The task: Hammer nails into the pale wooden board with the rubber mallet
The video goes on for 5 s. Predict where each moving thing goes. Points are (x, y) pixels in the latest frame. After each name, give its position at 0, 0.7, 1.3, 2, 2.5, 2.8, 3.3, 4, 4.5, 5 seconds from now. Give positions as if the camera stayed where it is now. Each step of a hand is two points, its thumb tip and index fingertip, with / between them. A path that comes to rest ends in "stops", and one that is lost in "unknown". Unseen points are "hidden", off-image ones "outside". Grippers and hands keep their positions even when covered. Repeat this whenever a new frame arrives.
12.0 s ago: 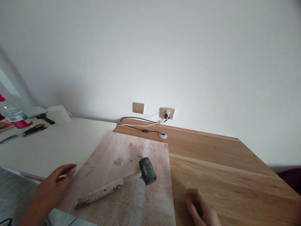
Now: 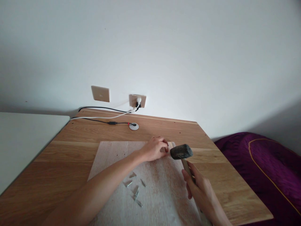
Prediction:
left hand: (170, 155)/(167, 154) (168, 153)/(168, 157) (168, 155)/(166, 155) (168, 155)/(166, 155) (167, 153)/(167, 155) (167, 155)/(167, 154) (166, 155)/(166, 155) (162, 152)/(166, 155) stops

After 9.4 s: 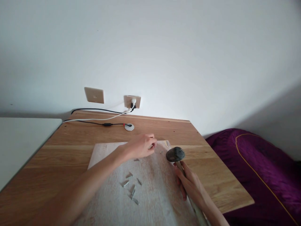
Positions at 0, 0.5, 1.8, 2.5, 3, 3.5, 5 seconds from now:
rubber mallet: (180, 166) (179, 166) (180, 167) (180, 166) (180, 166) (168, 160) (168, 160)
silver nail: (136, 160) hidden (154, 149) stops
left hand: (152, 149)/(153, 150) (137, 161)/(142, 162) (154, 151)/(153, 152) (155, 154)/(156, 155) (154, 153)/(158, 148) stops
right hand: (174, 166)/(173, 169) (174, 167)/(172, 168) (174, 167)/(173, 166) (173, 168)/(173, 167) (174, 166)/(174, 169) (165, 159)/(165, 164) (164, 161)/(163, 166)

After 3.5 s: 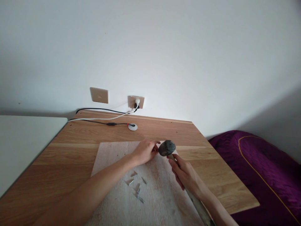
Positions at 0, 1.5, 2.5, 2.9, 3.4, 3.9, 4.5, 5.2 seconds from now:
rubber mallet: (173, 159) (172, 160) (178, 171) stops
silver nail: (134, 174) (134, 174) (134, 174) (140, 166) (146, 157) (152, 149) stops
left hand: (156, 151)/(162, 145) (156, 151)/(162, 145) (154, 155)/(161, 148) (132, 179)/(140, 175) (131, 179)/(134, 182) (150, 152)/(154, 152) (149, 153)/(153, 153) (151, 153)/(154, 150)
right hand: (170, 158)/(169, 164) (169, 160)/(168, 165) (176, 171)/(172, 172) (177, 172)/(171, 170) (177, 172)/(172, 174) (177, 172)/(172, 172) stops

